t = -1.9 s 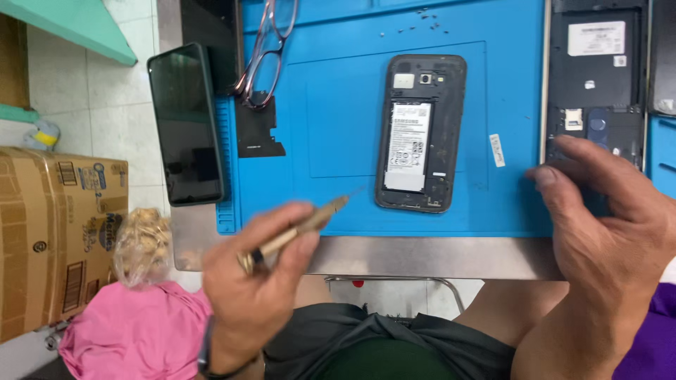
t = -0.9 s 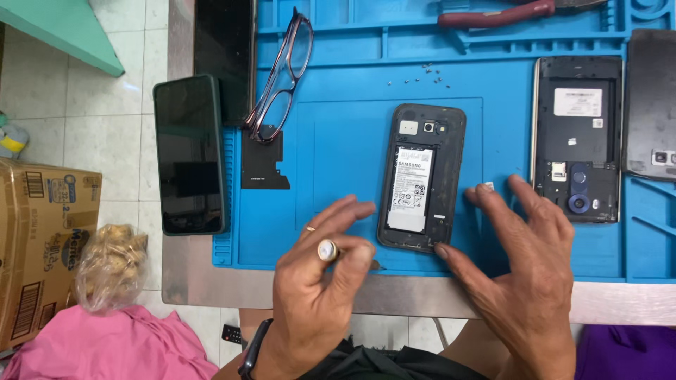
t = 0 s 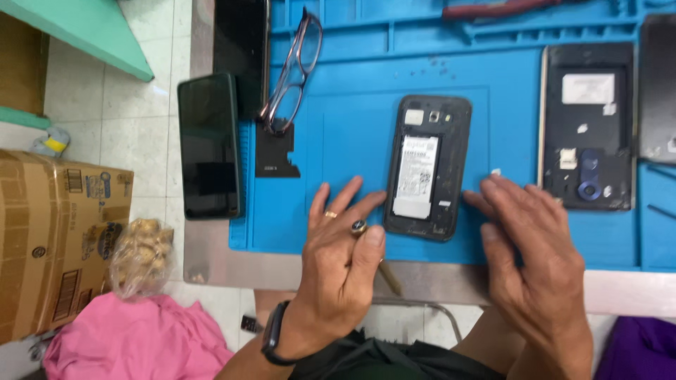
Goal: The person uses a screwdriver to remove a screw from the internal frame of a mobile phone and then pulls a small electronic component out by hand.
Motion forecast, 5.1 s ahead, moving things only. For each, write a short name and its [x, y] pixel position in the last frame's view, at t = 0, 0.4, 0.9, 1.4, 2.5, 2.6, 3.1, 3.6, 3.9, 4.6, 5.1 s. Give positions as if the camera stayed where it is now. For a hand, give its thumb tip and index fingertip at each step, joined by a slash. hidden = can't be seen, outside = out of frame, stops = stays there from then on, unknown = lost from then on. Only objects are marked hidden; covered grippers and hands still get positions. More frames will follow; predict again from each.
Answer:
gold precision screwdriver: [378, 262] [378, 280] [389, 270] [387, 273] [382, 292] [391, 300] [400, 304] [353, 257] [361, 274] [453, 233] [449, 228]
opened Samsung phone with white battery: [428, 168] [428, 168] [428, 168] [428, 168] [471, 166] [483, 161] [480, 166] [470, 172] [474, 178] [480, 172] [488, 176]
left hand: [376, 231]/[385, 265] [380, 244]/[378, 275] [389, 243]/[388, 269] [393, 248]/[384, 274] [383, 267]/[376, 280] [395, 283]/[380, 295] [401, 282]/[395, 303] [319, 231]/[360, 251] [342, 233]/[375, 270] [464, 242]/[460, 209] [457, 243]/[453, 206]
right hand: [491, 225]/[487, 185] [500, 224]/[494, 185] [508, 220]/[502, 182] [518, 228]/[519, 177] [491, 228]/[484, 169] [499, 229]/[491, 167] [511, 228]/[494, 169] [508, 230]/[490, 173] [513, 232]/[491, 176] [501, 238]/[497, 178] [505, 238]/[497, 176]

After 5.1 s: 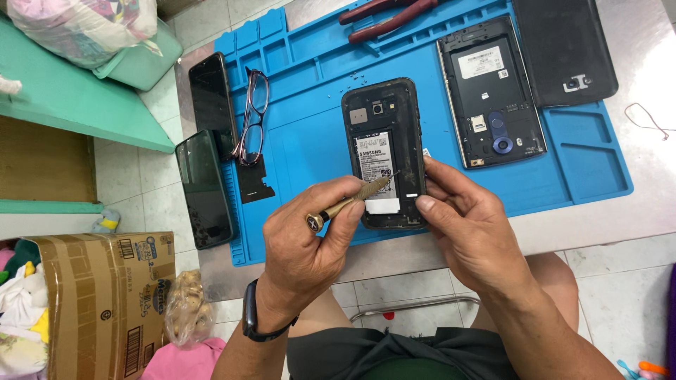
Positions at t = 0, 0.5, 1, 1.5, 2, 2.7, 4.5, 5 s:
gold precision screwdriver: [352, 199] [359, 201] [380, 196] [377, 163] [375, 166] [376, 172] hidden hidden
opened Samsung phone with white battery: [384, 154] [384, 154] [385, 158] [386, 170] [381, 182] stops
left hand: [357, 209]/[353, 183] [366, 210]/[369, 187] [403, 196]/[398, 180] [402, 155]/[364, 189] [400, 161]/[361, 195] [383, 174]/[383, 180] unknown
right hand: [422, 201]/[414, 154] [420, 203]/[416, 155] [420, 202]/[413, 156] [408, 205]/[406, 160] [432, 186]/[428, 146] [394, 152]/[351, 143] [309, 222]/[279, 139] [498, 189]/[466, 89]

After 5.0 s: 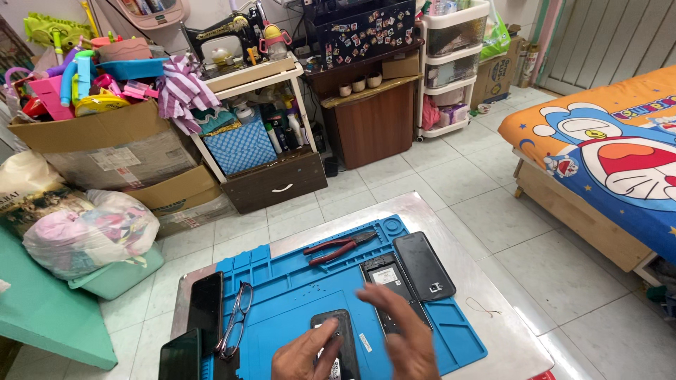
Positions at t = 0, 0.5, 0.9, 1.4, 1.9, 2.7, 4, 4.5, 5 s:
gold precision screwdriver: hidden hidden hidden [329, 348] [322, 339] [316, 345] stops
left hand: [341, 342]/[330, 317] [338, 334]/[331, 325] [346, 344]/[340, 314] [339, 346]/[327, 306] [334, 339]/[329, 306] [330, 347]/[322, 318] [332, 351]/[323, 316] stops
right hand: [389, 334]/[371, 287] [388, 339]/[379, 323] [412, 327]/[401, 310] [409, 327]/[398, 313] [418, 320]/[408, 313] [413, 321]/[403, 313] [405, 326]/[397, 328] [376, 350]/[374, 329] [373, 345]/[372, 324]

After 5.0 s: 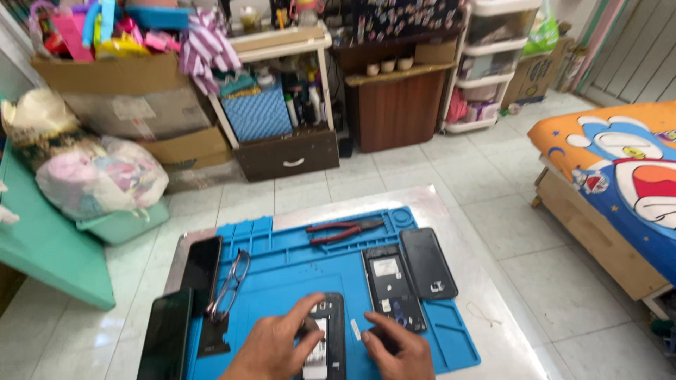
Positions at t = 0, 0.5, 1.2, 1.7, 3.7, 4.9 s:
gold precision screwdriver: [308, 329] [303, 330] [275, 298] [265, 265] outside hidden
left hand: [321, 339]/[325, 295] [321, 332]/[316, 298] [286, 289]/[275, 264] [267, 253]/[257, 238] outside outside
right hand: [364, 336]/[366, 315] [365, 338]/[367, 318] [349, 338]/[350, 306] [309, 272]/[291, 239] outside outside

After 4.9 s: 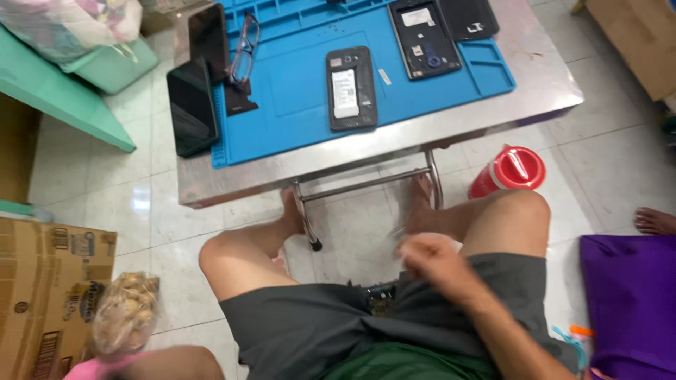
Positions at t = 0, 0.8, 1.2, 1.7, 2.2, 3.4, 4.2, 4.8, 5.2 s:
gold precision screwdriver: hidden [429, 91] [437, 87] [425, 89] [424, 89] [422, 81] [448, 51] [452, 59] [441, 66]
left hand: [202, 203]/[168, 124] [383, 126]/[342, 77] [374, 120]/[339, 80] [376, 126]/[342, 82] [375, 124]/[336, 80] [380, 120]/[341, 76] [385, 116]/[342, 71] [354, 123]/[352, 69] [348, 124]/[353, 65]
right hand: [403, 248]/[404, 258] [433, 76]/[427, 86] [449, 66]/[439, 88] [428, 73]/[421, 91] [425, 73]/[422, 91] [425, 66]/[416, 84] [451, 47]/[441, 43] [457, 48]/[447, 53] [441, 52]/[431, 66]

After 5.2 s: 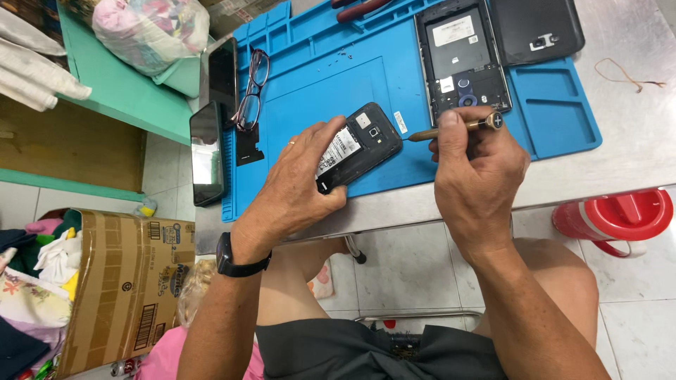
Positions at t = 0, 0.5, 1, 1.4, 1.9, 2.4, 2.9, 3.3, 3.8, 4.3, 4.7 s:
gold precision screwdriver: [452, 130] [443, 135] [433, 137] [428, 136] [444, 127] [440, 127] [445, 124] [451, 123] [457, 118] [466, 115] [465, 115]
left hand: [339, 189]/[344, 118] [339, 187]/[340, 123] [339, 187]/[336, 121] [339, 187]/[337, 121] [339, 187]/[333, 118] [338, 186]/[338, 124] [338, 187]/[342, 129] [339, 187]/[338, 129] [340, 186]/[332, 128] [369, 150]/[321, 110] [321, 188]/[304, 147]
right hand: [451, 112]/[441, 126] [438, 118]/[431, 130] [425, 125]/[423, 131] [418, 127]/[416, 129] [437, 115]/[429, 119] [437, 114]/[430, 120] [439, 111]/[431, 120] [446, 107]/[436, 117] [455, 108]/[445, 110] [464, 104]/[458, 98] [466, 109]/[461, 98]

